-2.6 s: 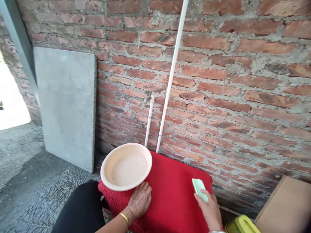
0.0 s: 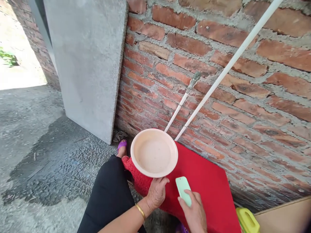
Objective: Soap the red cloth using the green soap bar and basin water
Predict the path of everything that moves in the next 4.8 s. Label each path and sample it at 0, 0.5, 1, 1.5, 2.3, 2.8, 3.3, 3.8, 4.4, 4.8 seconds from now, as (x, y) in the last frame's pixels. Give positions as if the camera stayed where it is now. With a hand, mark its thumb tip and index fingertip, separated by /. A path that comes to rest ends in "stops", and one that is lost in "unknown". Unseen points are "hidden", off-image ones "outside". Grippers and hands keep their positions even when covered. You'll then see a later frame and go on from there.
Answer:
light green soap bar: (184, 190) (183, 191) (179, 186) (196, 201) (183, 182) (188, 184) (192, 198) (230, 226) (214, 207) (173, 174)
left hand: (161, 185)/(169, 182) (159, 184)/(166, 186) (159, 185)/(165, 189) (159, 183)/(165, 188) (160, 182)/(166, 186) (167, 185)/(171, 179) (166, 184)/(170, 179) (166, 184)/(169, 179) (167, 184)/(171, 181) (169, 190)/(173, 191)
right hand: (182, 197)/(183, 191) (182, 198)/(182, 192) (176, 194)/(177, 188) (195, 211)/(196, 204) (182, 191)/(182, 184) (187, 193)/(188, 186) (193, 209)/(192, 200) (226, 230)/(228, 225) (210, 211)/(210, 206) (174, 183)/(174, 177)

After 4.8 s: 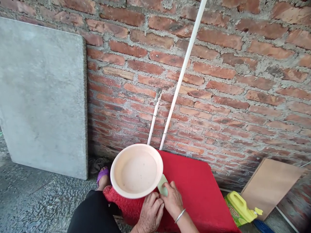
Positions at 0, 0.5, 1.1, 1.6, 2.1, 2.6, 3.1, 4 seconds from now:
light green soap bar: (163, 185) (166, 181) (195, 183) (177, 173) (180, 174) (184, 172) (164, 169) (223, 186)
left hand: (160, 204)/(164, 204) (161, 201)/(162, 192) (159, 200)/(161, 194) (159, 201)/(161, 194) (159, 200)/(161, 195) (157, 201)/(161, 194) (158, 201)/(161, 194) (151, 197)/(156, 194)
right hand: (165, 194)/(164, 188) (167, 190)/(167, 184) (194, 188)/(195, 185) (177, 181)/(177, 176) (180, 180)/(180, 176) (182, 176)/(184, 173) (164, 175)/(165, 171) (222, 187)/(222, 188)

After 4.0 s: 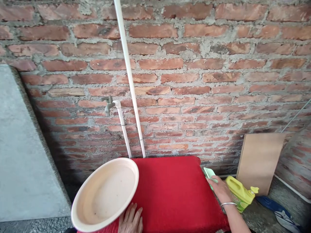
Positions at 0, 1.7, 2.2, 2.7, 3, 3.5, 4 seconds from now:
light green soap bar: (211, 176) (165, 159) (181, 157) (182, 157) (152, 163) (182, 163) (205, 168)
left hand: (135, 215)/(140, 209) (152, 179)/(150, 172) (153, 180)/(150, 173) (153, 180)/(150, 173) (150, 181)/(149, 175) stops
right hand: (209, 178)/(211, 178) (165, 164)/(165, 160) (181, 159)/(182, 158) (181, 158)/(182, 157) (152, 168)/(152, 165) (181, 166)/(182, 164) (204, 168)/(206, 170)

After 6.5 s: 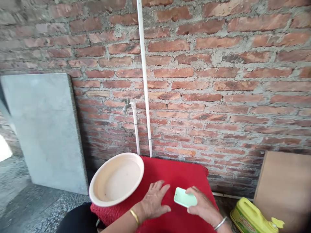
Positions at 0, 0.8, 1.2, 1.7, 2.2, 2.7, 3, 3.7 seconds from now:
light green soap bar: (185, 198) (181, 201) (157, 168) (149, 164) (155, 171) (158, 179) (169, 191) (179, 212)
left hand: (169, 212)/(169, 186) (180, 214)/(179, 192) (158, 175)/(156, 165) (154, 168)/(149, 162) (158, 178)/(154, 169) (160, 187)/(156, 177) (172, 203)/(166, 187) (183, 231)/(175, 205)
right hand: (192, 211)/(186, 196) (183, 206)/(181, 197) unknown

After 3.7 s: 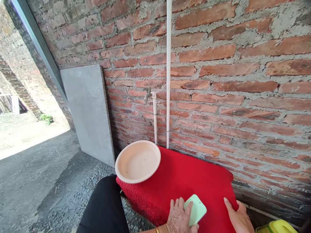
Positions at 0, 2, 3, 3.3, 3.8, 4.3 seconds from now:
light green soap bar: (194, 210) (190, 214) (239, 229) outside (169, 167) (189, 179)
left hand: (197, 229)/(190, 201) (182, 223)/(186, 206) outside/(232, 217) outside/(246, 230) (171, 174)/(168, 167) (191, 189)/(186, 177)
right hand: (227, 195)/(236, 201) (250, 205)/(244, 209) (283, 213)/(280, 215) (282, 214)/(280, 216) (260, 204)/(259, 206) unknown

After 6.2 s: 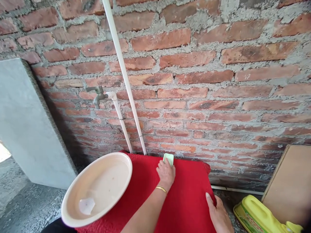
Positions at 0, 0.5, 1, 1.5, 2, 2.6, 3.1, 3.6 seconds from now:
light green soap bar: (168, 161) (181, 177) (186, 195) (177, 195) (150, 179) (148, 184) (153, 189) (178, 212)
left hand: (171, 166)/(166, 159) (183, 185)/(179, 175) (185, 205)/(180, 187) (179, 210)/(173, 191) (151, 185)/(148, 177) (150, 192)/(147, 183) (155, 199)/(151, 186) (183, 231)/(174, 204)

